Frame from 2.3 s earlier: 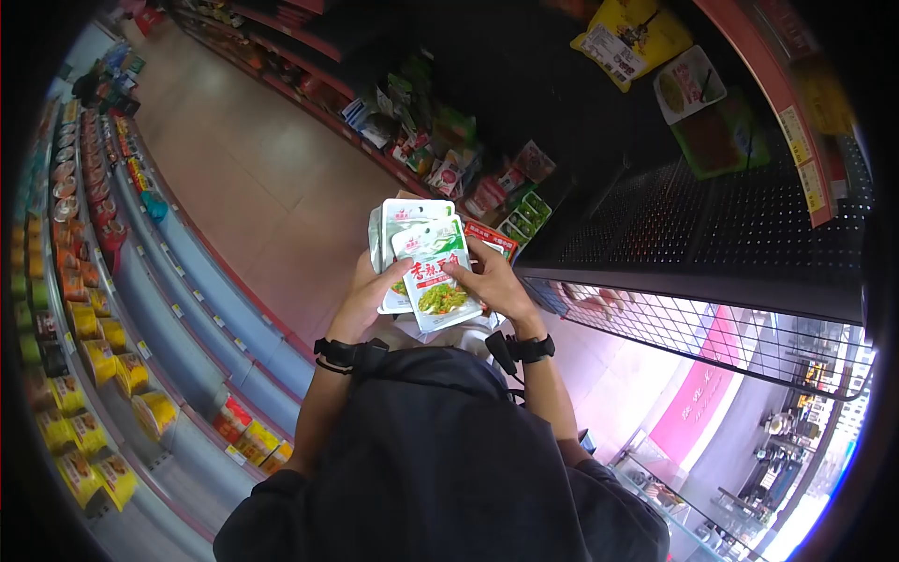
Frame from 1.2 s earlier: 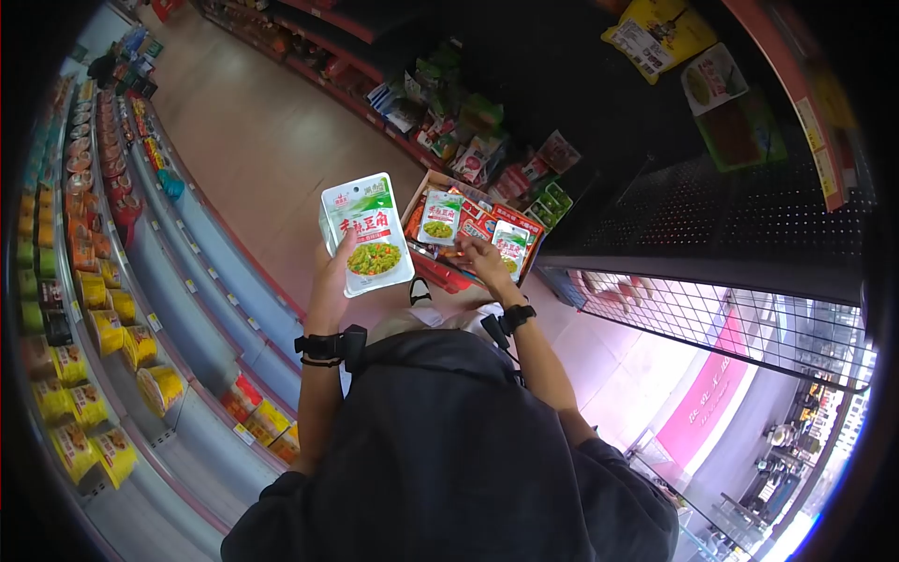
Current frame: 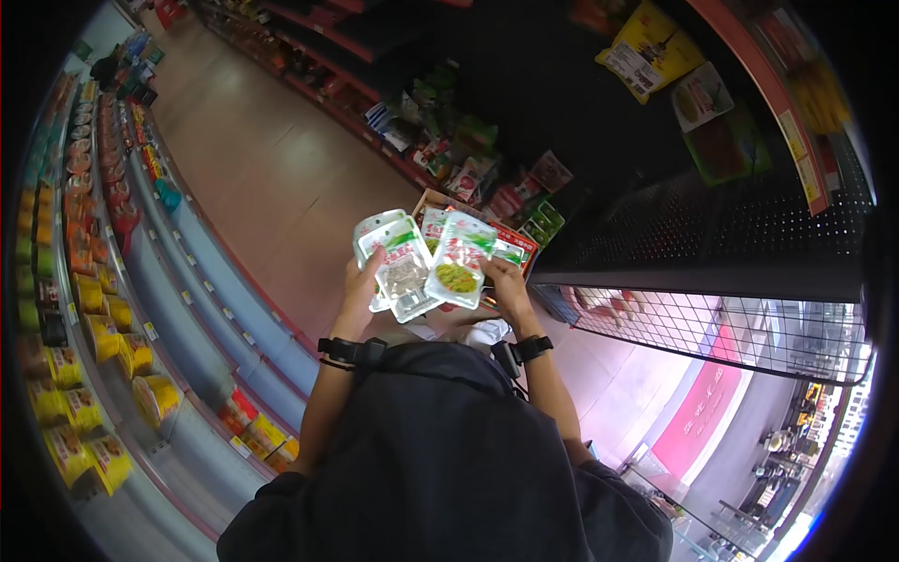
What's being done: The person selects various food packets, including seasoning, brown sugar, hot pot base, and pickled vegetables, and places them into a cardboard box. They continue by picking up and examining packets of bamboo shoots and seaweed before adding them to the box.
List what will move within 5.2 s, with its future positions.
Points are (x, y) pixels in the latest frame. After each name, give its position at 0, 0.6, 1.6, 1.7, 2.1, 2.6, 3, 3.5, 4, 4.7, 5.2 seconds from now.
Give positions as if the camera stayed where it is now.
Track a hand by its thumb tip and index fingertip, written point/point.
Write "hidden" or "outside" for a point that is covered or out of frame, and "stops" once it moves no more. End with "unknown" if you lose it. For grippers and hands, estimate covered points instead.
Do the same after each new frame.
white-green spicy bean pouch: (459, 260) (466, 231) stops
white-green spicy bean pouch: (402, 268) (399, 280) (458, 269) (467, 277) stops
white-green spicy bean pouch: (371, 229) (362, 234) (396, 267) (410, 277) (460, 277) (435, 262) stops
green pickled vegetable pouch: (728, 146) (728, 146) (728, 146) (728, 146) (728, 146) (728, 146) (728, 146) (728, 146) (727, 149) (714, 165) (701, 197)
left hand: (379, 249)/(387, 246) (370, 253)/(375, 249) (393, 264)/(398, 261) (406, 274)/(411, 269) (393, 265)/(394, 253) (356, 251)/(366, 241) (349, 261)/(359, 251) (459, 219)/(469, 217) (516, 221)/(523, 220) (512, 221)/(520, 217) (575, 215)/(579, 212)
right hand: (482, 260)/(475, 269) (452, 277)/(443, 279) (476, 264)/(481, 257) (450, 274)/(444, 273) (467, 277)/(469, 268) (449, 254)/(450, 239) (451, 272)/(452, 258) (554, 247)/(550, 239) (724, 167)/(746, 186) (735, 178)/(732, 176) (726, 221)/(720, 208)

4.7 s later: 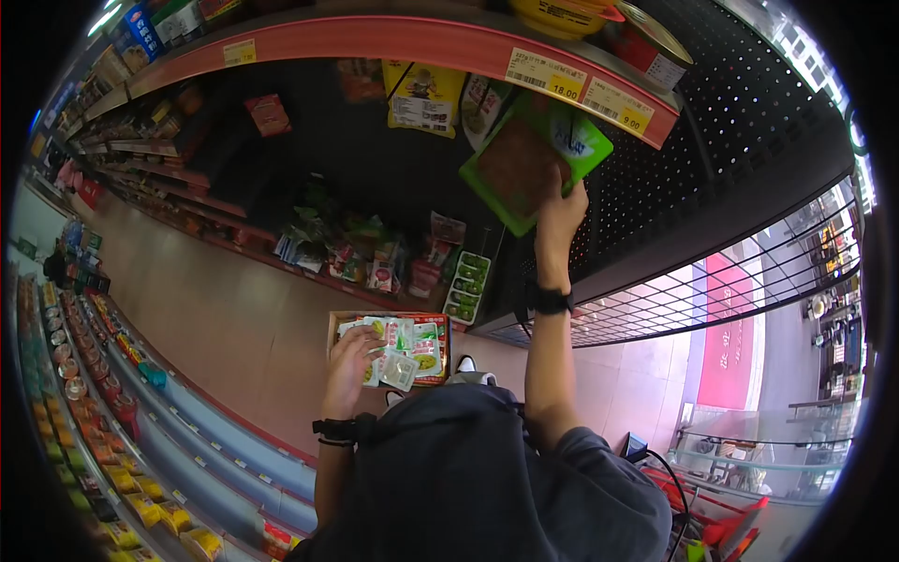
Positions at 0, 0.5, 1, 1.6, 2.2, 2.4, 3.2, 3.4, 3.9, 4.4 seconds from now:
green pickled vegetable pouch: (534, 162) (507, 225) (369, 335) (359, 356) (347, 350) (322, 336) (303, 231) (300, 267) (283, 337) (333, 418)
yellow pea starch bag: (423, 97) (423, 97) (423, 97) (414, 96) (407, 142) (397, 169) (373, 197) (363, 270) (340, 334) (395, 302)
yellow pea starch bag: hidden hidden hidden hidden hidden hidden hidden hidden (289, 314) (308, 362)
left hand: (361, 337)/(370, 329) (382, 324)/(394, 314) (344, 351)/(344, 331) (338, 375)/(336, 358) (325, 368)/(325, 352) (303, 354)/(302, 339) (294, 231)/(297, 219) (320, 286)/(325, 271) (301, 363)/(314, 354) (290, 379)/(304, 367)
right hand: (555, 164)/(557, 160) (538, 239)/(534, 222) (434, 170)/(432, 162) (426, 93)/(440, 84) (427, 128)/(426, 127) (421, 150)/(413, 155) (398, 176)/(392, 178) (385, 250)/(378, 248) (350, 312)/(342, 319) (413, 298)/(403, 296)

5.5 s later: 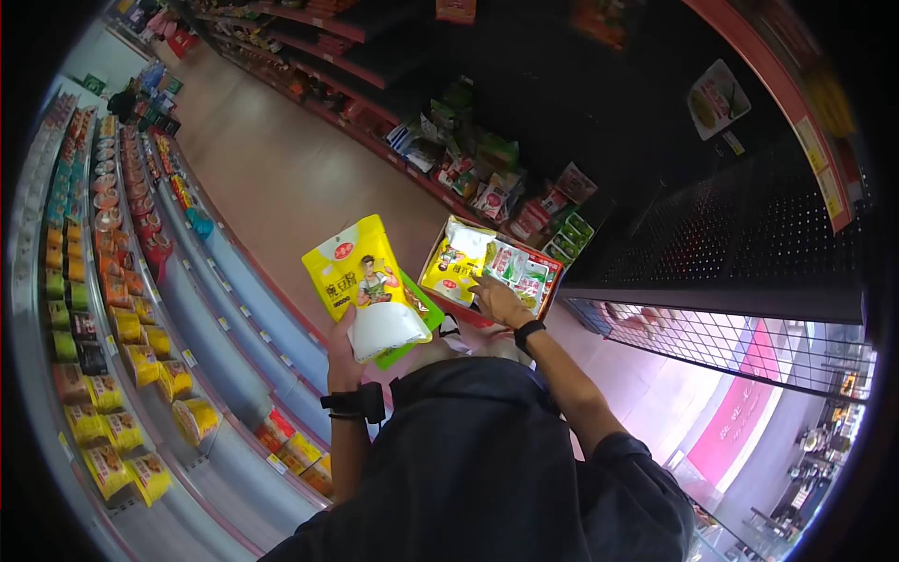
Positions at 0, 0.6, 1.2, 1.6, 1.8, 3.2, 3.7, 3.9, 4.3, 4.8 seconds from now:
green pickled vegetable pouch: (419, 312) (414, 269) (414, 286) (408, 293) (424, 293) (513, 281) (518, 285) stops
yellow pea starch bag: (365, 288) (461, 286) (517, 248) (481, 284) stops
white-green spicy bean pouch: (716, 98) (716, 98) (716, 98) (716, 98) (716, 98) (716, 98) (716, 98) (716, 98) (716, 98) (705, 128)
left hand: (348, 305)/(362, 292) (435, 279)/(444, 281) (392, 272)/(408, 273) (394, 279)/(410, 274) (416, 280)/(432, 277) (476, 285)/(484, 284) (508, 288)/(519, 296) (522, 261)/(537, 270) (592, 216)/(608, 218) (620, 227)/(631, 226)
right hand: (478, 297)/(469, 287) (477, 315)/(476, 302) (544, 274)/(542, 260) (533, 305)/(522, 293) (531, 301)/(525, 299) (547, 308)/(542, 302) (553, 291)/(548, 283) (615, 251)/(606, 241) (702, 163)/(708, 155) (714, 132)/(715, 123)

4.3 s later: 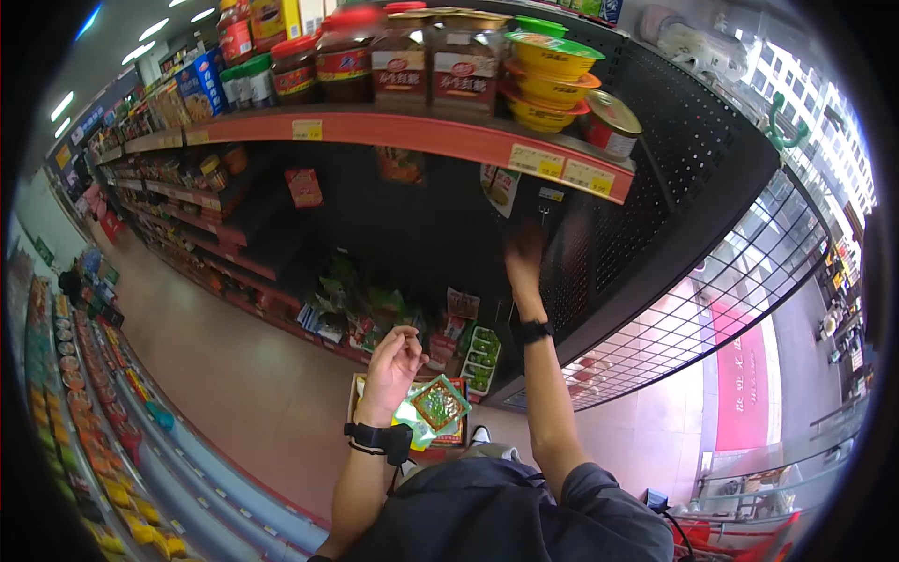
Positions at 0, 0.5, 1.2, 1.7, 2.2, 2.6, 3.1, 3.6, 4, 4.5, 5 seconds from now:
white-green spicy bean pouch: (499, 188) (489, 210) (478, 223) (417, 372) (431, 414) (427, 412) (432, 421) stops
red seasoning packet: (303, 187) (303, 187) (303, 187) (303, 187) (303, 187) (303, 187) (303, 187) (303, 187) (303, 187) (298, 192) (277, 206)
left hand: (399, 338)/(413, 333) (441, 333)/(451, 327) (413, 382)/(419, 375) (354, 433)/(360, 427) (312, 481)/(317, 475) (249, 489)/(250, 484) (212, 398)/(216, 394) (246, 320)/(251, 319) (239, 226)/(249, 224) (275, 185)/(285, 182) (256, 198)/(264, 196)
right hand: (507, 237)/(512, 226) (503, 206)/(502, 198) (498, 248)/(496, 253) (439, 370)/(439, 368) (451, 421)/(454, 405) (410, 440)/(425, 415) (327, 391)/(322, 384) (250, 325)/(246, 326) (265, 249)/(267, 239) (306, 178)/(309, 175) (281, 199)/(289, 196)

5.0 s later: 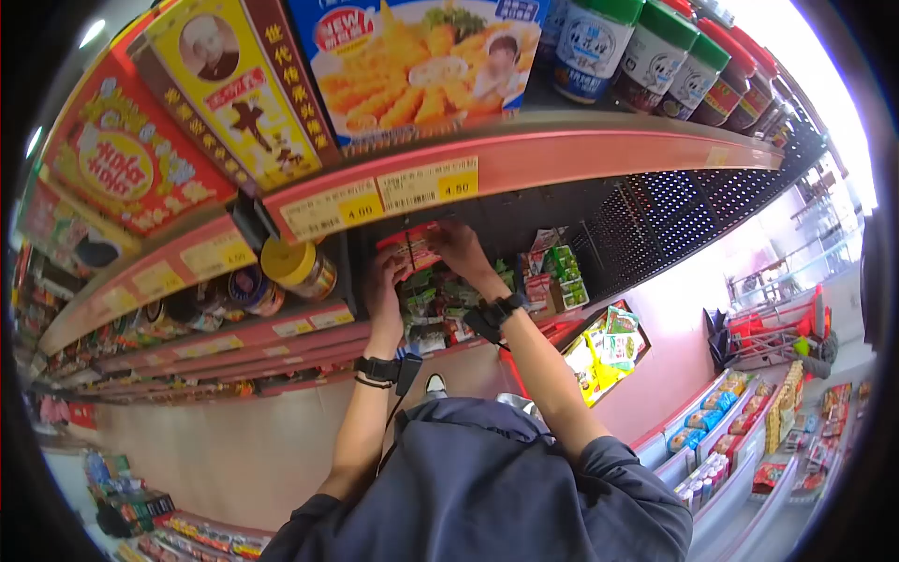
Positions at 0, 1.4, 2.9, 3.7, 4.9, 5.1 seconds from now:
red seasoning packet: (410, 250) (596, 381) hidden (599, 377) stops
gray-orange seasoning packet: (590, 134) (590, 134) (575, 152) (676, 267) (594, 369) (599, 364)
left hand: (389, 261)/(394, 249) (592, 399)/(588, 392) (572, 138)/(554, 127) (680, 272)/(675, 261) (583, 364)/(576, 349) (592, 363)/(597, 337)
right hand: (427, 237)/(429, 225) (607, 391)/(602, 391) (636, 241)/(626, 229) (683, 334)/(675, 328) (613, 375)/(608, 369) (612, 370)/(623, 356)

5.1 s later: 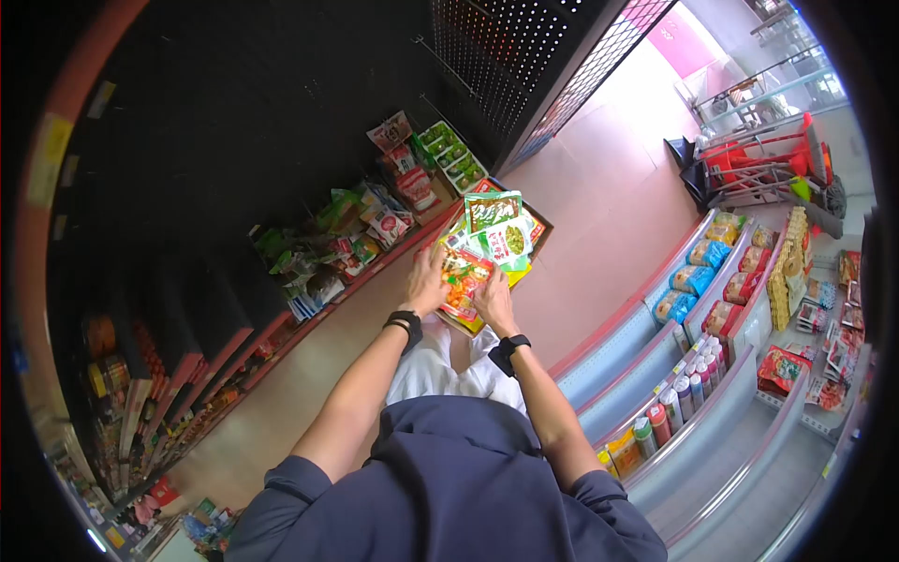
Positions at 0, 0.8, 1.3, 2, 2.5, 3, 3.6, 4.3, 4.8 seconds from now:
gray-orange seasoning packet: (462, 281) (447, 262) (448, 275) (454, 283) stops
left hand: (447, 285)/(443, 250) (445, 288)/(464, 269) (461, 304)/(467, 278) (425, 376)/(399, 359) (429, 356)/(415, 339) (457, 345)/(449, 326) (493, 338)/(471, 333) (493, 339)/(472, 329) (482, 351)/(470, 334)
right hand: (480, 286)/(495, 261) (468, 254)/(481, 217) (486, 251)/(491, 218) (513, 289)/(510, 271) (528, 303)/(525, 282) (529, 263)/(526, 251) (552, 233)/(541, 231) (550, 247)/(544, 240) (540, 261)/(534, 248)

